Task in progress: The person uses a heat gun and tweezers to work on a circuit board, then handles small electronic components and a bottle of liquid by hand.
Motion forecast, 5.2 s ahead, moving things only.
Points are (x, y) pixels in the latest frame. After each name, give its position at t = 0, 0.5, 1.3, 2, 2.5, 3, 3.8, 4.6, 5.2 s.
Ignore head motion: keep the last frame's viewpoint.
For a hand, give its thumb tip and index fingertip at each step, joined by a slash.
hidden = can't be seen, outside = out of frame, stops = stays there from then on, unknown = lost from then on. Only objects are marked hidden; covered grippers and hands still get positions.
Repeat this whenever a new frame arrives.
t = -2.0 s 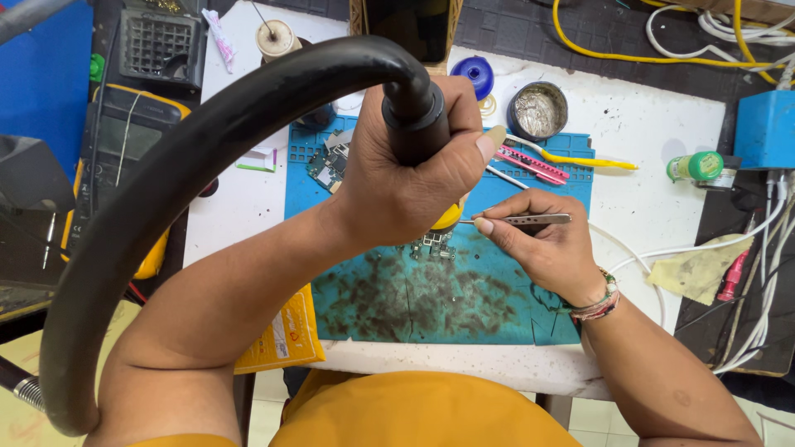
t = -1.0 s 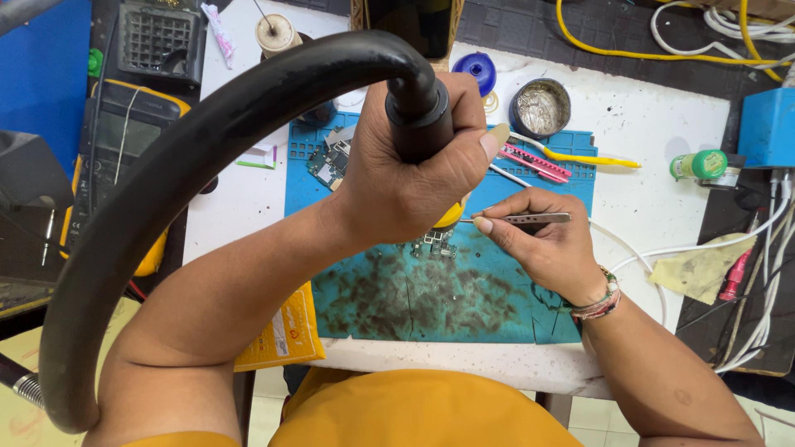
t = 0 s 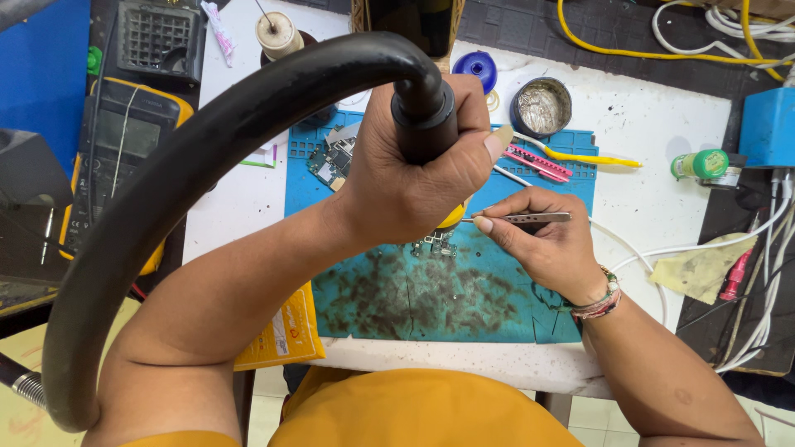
black and yellow hot air gun: (427, 143) (426, 142) (427, 142) (426, 143) (426, 143) (425, 143) (421, 140) (357, 112) (363, 117)
left hand: (498, 142)/(445, 171) (498, 141)/(447, 166) (500, 141)/(446, 167) (500, 140)/(450, 165) (498, 139)/(450, 166) (502, 139)/(451, 165) (498, 136)/(448, 164) (457, 117)/(402, 153) (466, 125)/(415, 159)

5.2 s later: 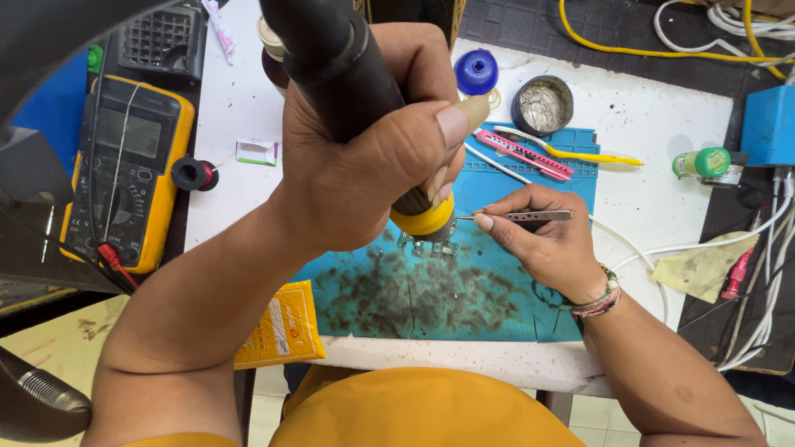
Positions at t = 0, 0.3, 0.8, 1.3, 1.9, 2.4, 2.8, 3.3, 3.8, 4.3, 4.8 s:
black and yellow hot air gun: (360, 109) (363, 110) (368, 112) (369, 112) (375, 115) (376, 116) (375, 116) (376, 117) (379, 119) (401, 127) (421, 129)

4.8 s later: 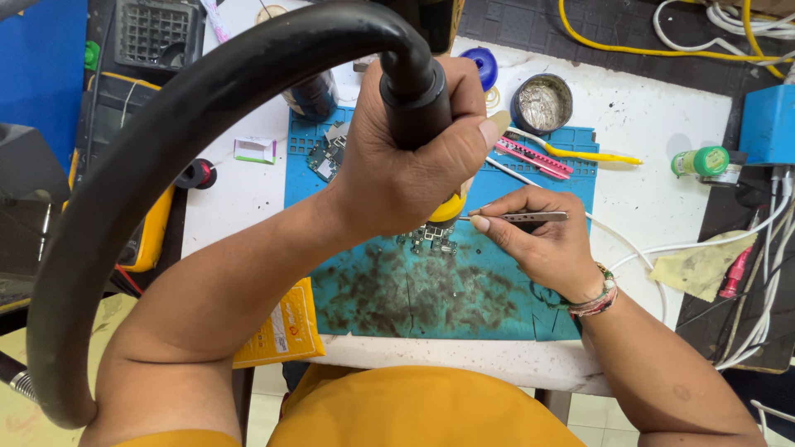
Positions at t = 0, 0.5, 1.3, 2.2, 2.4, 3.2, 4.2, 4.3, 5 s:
black and yellow hot air gun: (419, 128) (421, 130) (417, 130) (417, 130) (417, 130) (419, 132) (417, 132) (417, 132) (356, 99)
metal tweezers: (515, 217) (516, 217) (520, 217) (520, 217) (520, 217) (518, 218) (522, 217) (522, 217) (581, 192)
left hand: (496, 129)/(448, 155) (496, 133)/(441, 159) (491, 132)/(444, 159) (492, 133)/(444, 160) (494, 132)/(444, 160) (500, 134)/(447, 164) (501, 130)/(445, 161) (502, 129)/(450, 158) (458, 117)/(410, 152)
right hand: (482, 225)/(487, 217) (482, 225)/(486, 217) (484, 224)/(490, 218) (484, 224)/(490, 218) (484, 224)/(490, 218) (483, 226)/(489, 219) (486, 222)/(493, 218) (487, 222)/(494, 217) (554, 184)/(556, 175)

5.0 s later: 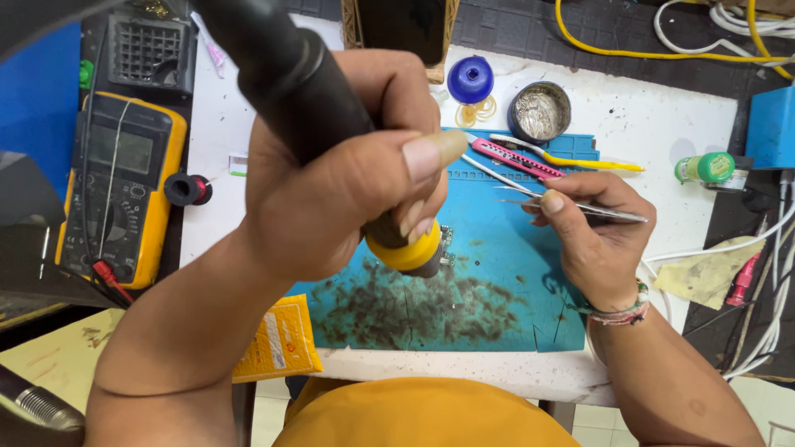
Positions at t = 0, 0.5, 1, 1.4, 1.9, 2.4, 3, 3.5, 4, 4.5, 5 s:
black and yellow hot air gun: (329, 130) (338, 104) (339, 108) (329, 137) hidden hidden hidden outside outside stops
metal tweezers: (578, 206) (609, 176) (623, 137) (615, 139) (607, 152) (603, 175) (307, 304) (289, 313) (303, 319) (386, 274) (534, 215)
yellow cardboard box: (276, 343) (276, 343) (276, 343) (276, 343) (276, 343) (276, 343) (238, 326) (218, 340) (225, 345) (218, 362) (248, 329)
left hand: (435, 147)/(388, 182) (439, 144)/(398, 181) (439, 147)/(399, 187) (441, 163)/(402, 197) unknown
right hand: (549, 197)/(552, 187) (581, 171)/(592, 157) (602, 137)/(620, 122) (590, 138)/(605, 120) (581, 140)/(593, 124) (574, 168)/(571, 155) (330, 371)/(308, 322) (326, 378)/(295, 331) (328, 379)/(307, 334) (358, 340)/(350, 277) (519, 220)/(504, 203)

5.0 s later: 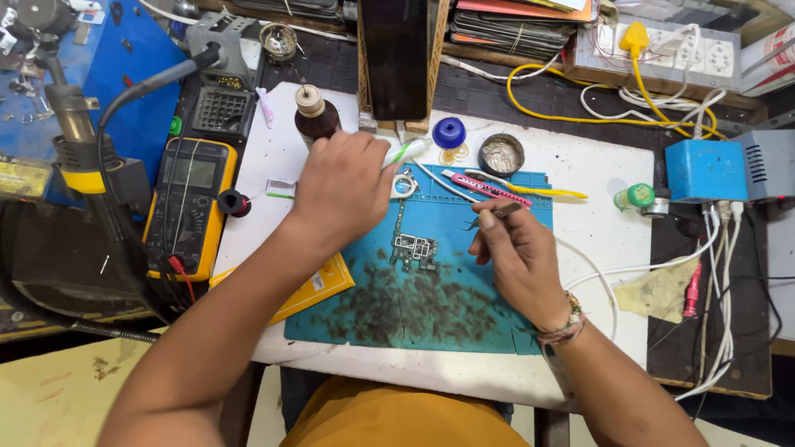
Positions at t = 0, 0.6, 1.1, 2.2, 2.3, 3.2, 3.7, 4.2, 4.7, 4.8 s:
metal tweezers: (496, 215) (552, 209) (571, 235) (564, 243) (564, 243) (563, 247) (560, 253) (466, 248) (470, 236) (469, 234)
white and green flux syringe: (395, 156) (439, 167) (478, 208) (478, 207) (477, 207) (481, 204) (465, 192) (355, 139) (346, 147) (346, 147)
left hand: (392, 175)/(382, 161) (438, 191)/(428, 173) (481, 223)/(477, 200) (477, 222)/(476, 203) (477, 222)/(476, 203) (477, 222)/(476, 202) (465, 212)/(465, 189) (381, 196)/(379, 159) (395, 269)/(395, 230) (396, 272)/(394, 233)
right hand: (484, 218)/(473, 209) (528, 204)/(532, 186) (554, 232)/(565, 216) (531, 233)/(546, 222) (531, 233)/(546, 222) (529, 232)/(546, 223) (535, 243)/(548, 235) (448, 250)/(448, 245) (453, 238)/(453, 236) (452, 238)/(452, 236)

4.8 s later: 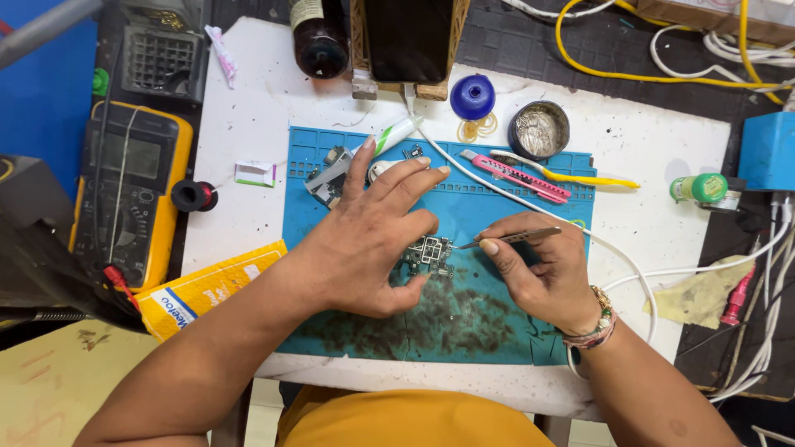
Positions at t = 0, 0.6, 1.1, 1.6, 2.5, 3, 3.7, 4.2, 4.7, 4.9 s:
metal tweezers: (509, 238) (503, 243) (504, 243) (503, 243) (498, 258) (495, 263) stops
right hand: (488, 242)/(487, 238) (481, 248)/(481, 240) (480, 247)/(481, 239) (480, 249)/(482, 242) (474, 261)/(478, 250) (470, 265)/(475, 256) stops

